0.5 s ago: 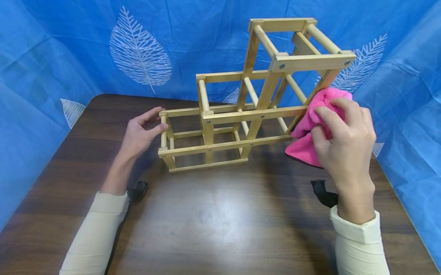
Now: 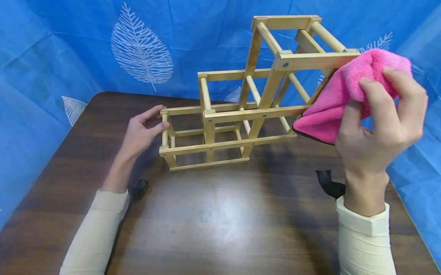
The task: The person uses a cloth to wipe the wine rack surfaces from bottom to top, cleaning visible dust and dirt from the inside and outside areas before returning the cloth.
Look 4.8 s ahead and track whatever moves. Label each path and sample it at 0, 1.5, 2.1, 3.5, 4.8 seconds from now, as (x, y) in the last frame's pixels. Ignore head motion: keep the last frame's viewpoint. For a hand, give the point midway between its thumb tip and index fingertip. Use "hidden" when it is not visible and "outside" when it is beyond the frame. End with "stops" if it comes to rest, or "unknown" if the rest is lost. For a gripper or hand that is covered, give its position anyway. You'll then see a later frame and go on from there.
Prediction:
pink microfiber cloth: (348, 92) (299, 131) (264, 133) (277, 138) (301, 150)
right hand: (365, 86) (303, 123) (252, 136) (279, 130) (319, 128)

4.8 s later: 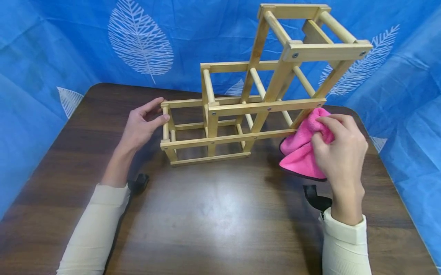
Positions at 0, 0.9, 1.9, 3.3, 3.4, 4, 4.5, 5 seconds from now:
pink microfiber cloth: (305, 145) (287, 153) (243, 161) (180, 162) (180, 161) (205, 161) (230, 162) (247, 162)
right hand: (324, 122) (300, 140) (248, 148) (170, 167) (169, 167) (199, 165) (230, 158) (251, 152)

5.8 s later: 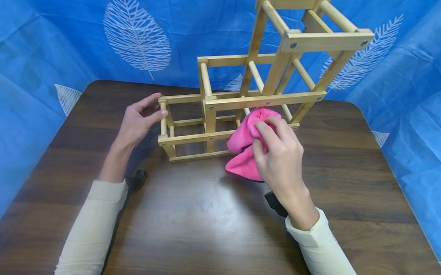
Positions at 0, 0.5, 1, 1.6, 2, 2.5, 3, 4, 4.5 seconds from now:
pink microfiber cloth: (250, 142) (251, 151) (220, 143) (215, 153) (200, 166) (187, 175) (203, 176) (242, 176) (259, 174)
right hand: (256, 129) (258, 135) (224, 136) (209, 153) (197, 165) (175, 167) (193, 162) (239, 160) (258, 154)

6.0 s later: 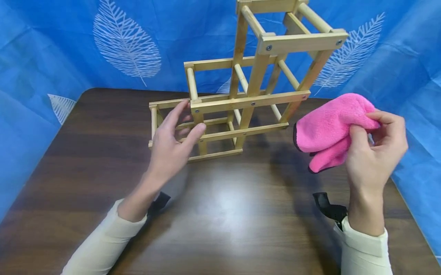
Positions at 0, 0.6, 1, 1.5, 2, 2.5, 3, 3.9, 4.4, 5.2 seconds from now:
wooden wine rack: (238, 86) (242, 86) (246, 91) (234, 95) (240, 97) (239, 98) (240, 99) (229, 98) stops
pink microfiber cloth: (332, 130) (326, 131) (332, 129) (332, 129) (330, 128) (320, 131) (323, 130) (284, 136) (271, 135) (261, 111)
left hand: (196, 110) (198, 88) (192, 80) (178, 71) (186, 73) (226, 106) (205, 93) (192, 88) stops
right hand: (362, 115) (352, 116) (361, 115) (363, 115) (360, 114) (345, 116) (354, 116) (310, 119) (284, 119) (273, 91)

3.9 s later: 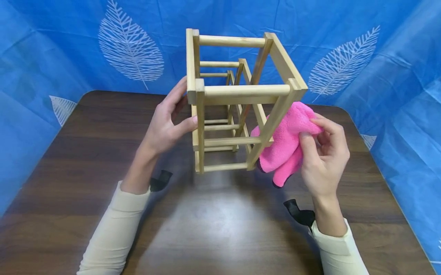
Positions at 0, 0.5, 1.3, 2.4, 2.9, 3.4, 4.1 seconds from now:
pink microfiber cloth: (286, 141) (274, 140) (264, 117) (280, 148) (288, 136) (298, 121) (269, 160)
left hand: (198, 94) (198, 95) (196, 95) (197, 96) (195, 96) (196, 97) (193, 102)
right hand: (311, 125) (287, 125) (275, 97) (291, 139) unknown

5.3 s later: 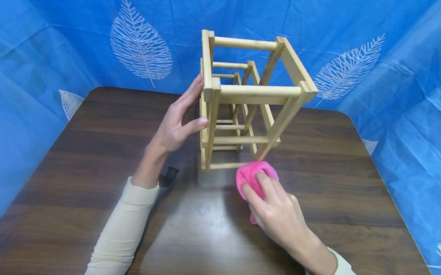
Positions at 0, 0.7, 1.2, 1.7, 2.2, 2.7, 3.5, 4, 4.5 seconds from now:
pink microfiber cloth: (256, 182) (296, 144) (272, 154) (231, 161) (244, 163) (252, 163) (228, 167) (250, 146) (274, 122)
right hand: (252, 191) (301, 156) (262, 162) (221, 171) (241, 168) (256, 164) (227, 168) unknown

